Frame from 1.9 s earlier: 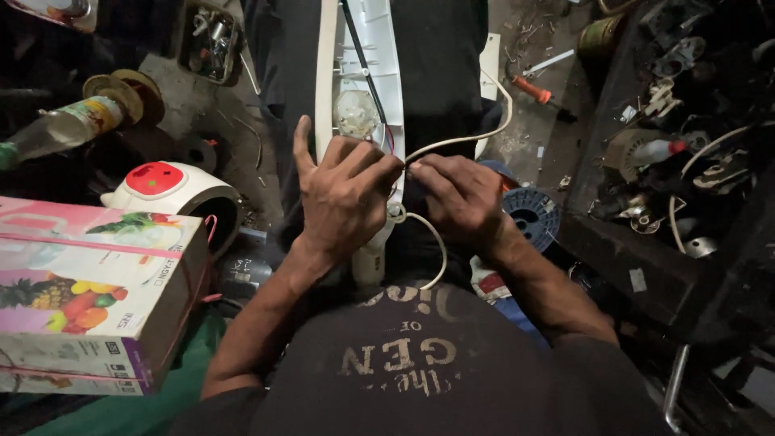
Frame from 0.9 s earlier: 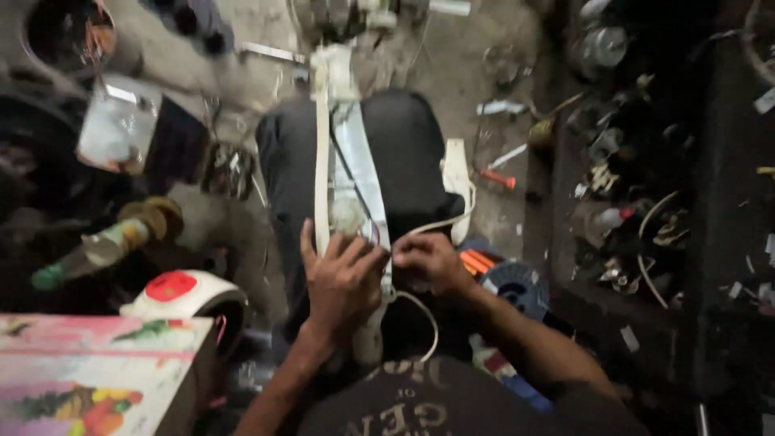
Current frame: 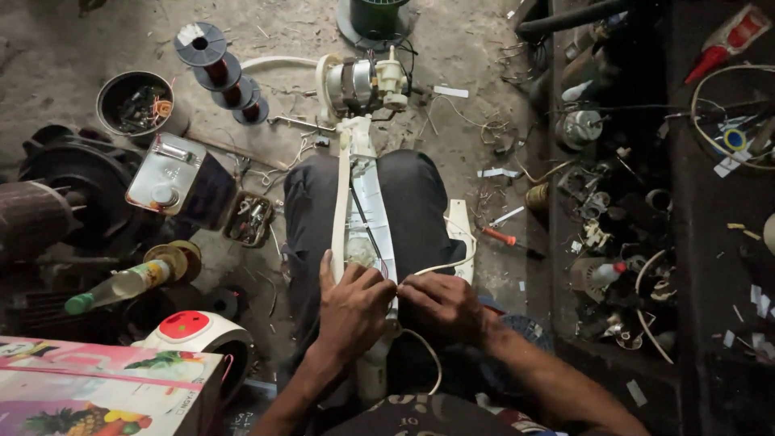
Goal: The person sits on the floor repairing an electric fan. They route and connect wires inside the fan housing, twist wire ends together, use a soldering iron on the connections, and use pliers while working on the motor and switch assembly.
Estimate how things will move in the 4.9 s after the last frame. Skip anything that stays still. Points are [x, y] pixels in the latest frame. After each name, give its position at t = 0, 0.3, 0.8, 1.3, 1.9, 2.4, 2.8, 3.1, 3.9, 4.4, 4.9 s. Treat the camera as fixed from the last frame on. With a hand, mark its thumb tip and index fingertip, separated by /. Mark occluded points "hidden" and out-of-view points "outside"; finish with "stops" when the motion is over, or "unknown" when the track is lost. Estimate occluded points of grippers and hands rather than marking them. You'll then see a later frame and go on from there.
white electric fan with open housing and wiring: [363, 218] [364, 219] [359, 213] [360, 213] [366, 222] [355, 220] [362, 241] [425, 212] stops
red-handled scissors: hidden hidden hidden hidden hidden hidden hidden hidden [323, 211] [323, 211] [348, 205]
roll of black electrical tape: hidden hidden hidden hidden hidden hidden hidden hidden [288, 193] [342, 206] [340, 213]
left hand: [392, 290]/[390, 294] [392, 291]/[391, 292] [394, 294]/[395, 290] [400, 288]/[400, 291] [380, 303]/[379, 298] [388, 299]/[386, 297] [398, 317]/[385, 308] [306, 275]/[310, 269] [257, 234]/[260, 233] [345, 215]/[344, 212] [357, 226]/[358, 223]
right hand: [404, 303]/[399, 289] [396, 293]/[398, 300] [398, 289]/[396, 295] [401, 289]/[400, 290] [404, 288]/[405, 290] [548, 243]/[546, 246] [504, 249]/[506, 250] [509, 252]/[510, 257] [450, 177]/[462, 164] [523, 186]/[536, 170] [562, 180]/[553, 185]

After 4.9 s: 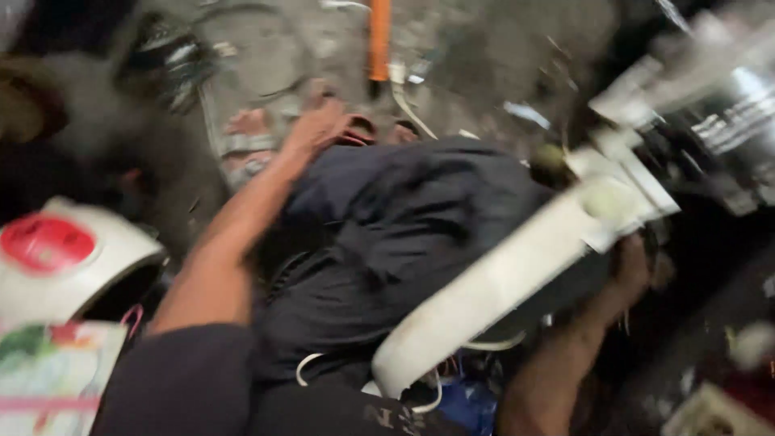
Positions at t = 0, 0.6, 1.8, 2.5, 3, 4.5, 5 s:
red-handled scissors: [355, 128] [374, 94] outside outside outside [611, 409] [567, 371]
roll of black electrical tape: [322, 94] hidden outside [483, 411] [492, 407] [529, 369] [514, 356]
left hand: [342, 125]/[344, 120] [319, 100]/[315, 106] outside outside/[491, 379] outside/[519, 428] [594, 377]/[593, 364] [593, 377]/[588, 355]
right hand: [653, 257]/[632, 247] [641, 267]/[625, 262] outside/[566, 432] outside [540, 396]/[583, 388] [545, 391]/[584, 373] [526, 367]/[567, 350]

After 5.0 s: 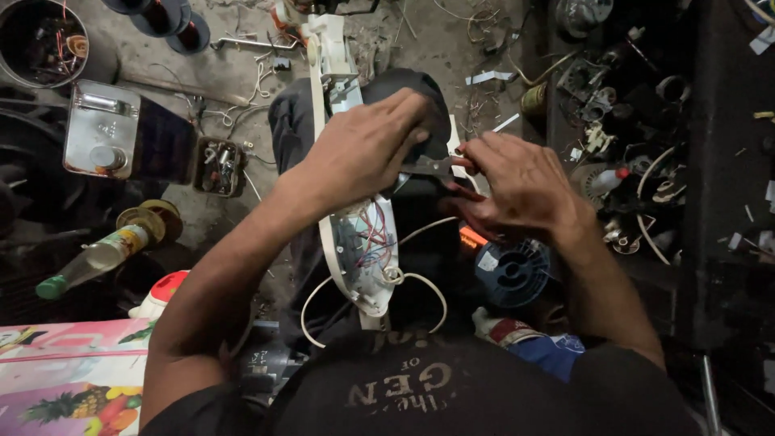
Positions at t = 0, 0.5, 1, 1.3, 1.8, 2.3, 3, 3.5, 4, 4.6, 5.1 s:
white electric fan with open housing and wiring: [343, 133] [343, 133] [343, 133] [343, 133] [348, 165] [349, 162] [344, 165] [344, 165] [345, 165] [343, 164] [338, 165]
red-handled scissors: [458, 172] [388, 131] [400, 136] stops
roll of black electrical tape: [392, 170] [375, 166] stops
short strip of black tape: hidden [324, 133] [365, 185] [390, 210] [397, 248] [380, 249] [365, 243] [368, 247] [373, 253] [370, 253] [366, 251]
left hand: [417, 135]/[416, 128] [307, 118]/[309, 116] [354, 185]/[357, 182] [382, 237]/[376, 210] [372, 246]/[372, 245] [361, 243]/[363, 233] [363, 248]/[354, 231] [367, 251]/[367, 238] [372, 263]/[371, 248] [362, 257]/[369, 249] [356, 257]/[361, 250]
right hand: [453, 201]/[475, 171] [407, 167]/[398, 134] [385, 200]/[383, 165] [397, 218]/[396, 212] [406, 248]/[400, 244] [386, 245]/[383, 243] [373, 246]/[366, 245] [370, 249]/[366, 245] [377, 254]/[381, 259] [375, 242]/[370, 251] [371, 253]/[370, 266]

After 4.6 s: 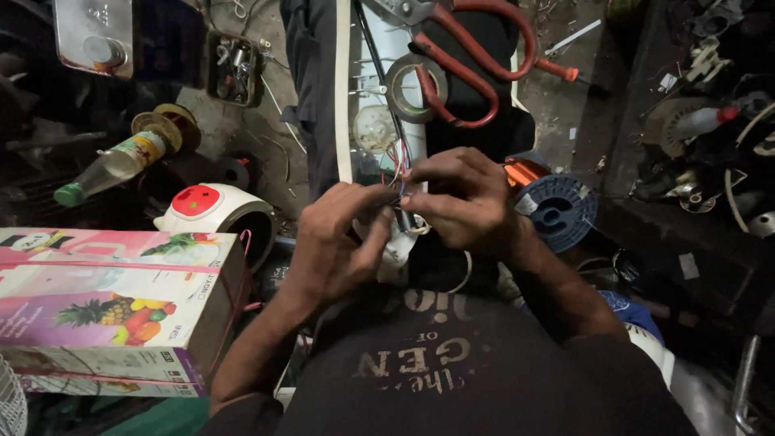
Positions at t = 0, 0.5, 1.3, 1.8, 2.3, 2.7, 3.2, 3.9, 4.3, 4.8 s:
short strip of black tape: [400, 203] [395, 200] [398, 196] [392, 182] [393, 189] hidden hidden hidden hidden hidden
left hand: [389, 207]/[398, 197] [383, 204]/[389, 196] [386, 213]/[391, 204] [386, 193]/[380, 182] [388, 201]/[390, 185] [377, 181]/[373, 192] [371, 184]/[369, 197] [378, 188]/[371, 197] [384, 189]/[373, 195] [382, 183]/[378, 187]
right hand: [407, 192]/[400, 203] [401, 205]/[399, 220] [405, 196]/[404, 191] [396, 188]/[399, 198] [394, 184]/[393, 184] [389, 169]/[391, 165] [394, 187]/[387, 199] [387, 184]/[400, 188] [385, 185]/[383, 182] [388, 189]/[390, 182]

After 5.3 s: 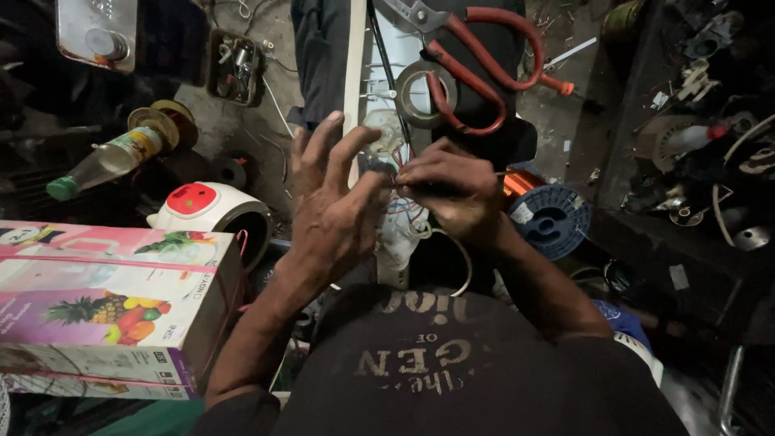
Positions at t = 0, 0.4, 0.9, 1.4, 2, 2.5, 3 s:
red-handled scissors: [464, 52] [464, 52] [464, 52] [463, 63] [576, 174] [546, 230] [573, 239]
left hand: [392, 184]/[384, 186] [396, 180]/[388, 182] [327, 174]/[324, 159] [401, 222]/[404, 213] [347, 78]/[338, 49] outside outside
right hand: [398, 183]/[401, 180] [391, 192]/[399, 186] [391, 186]/[400, 176] [469, 90]/[487, 48] [555, 189]/[571, 180] [553, 225]/[566, 217] [488, 154]/[490, 153]

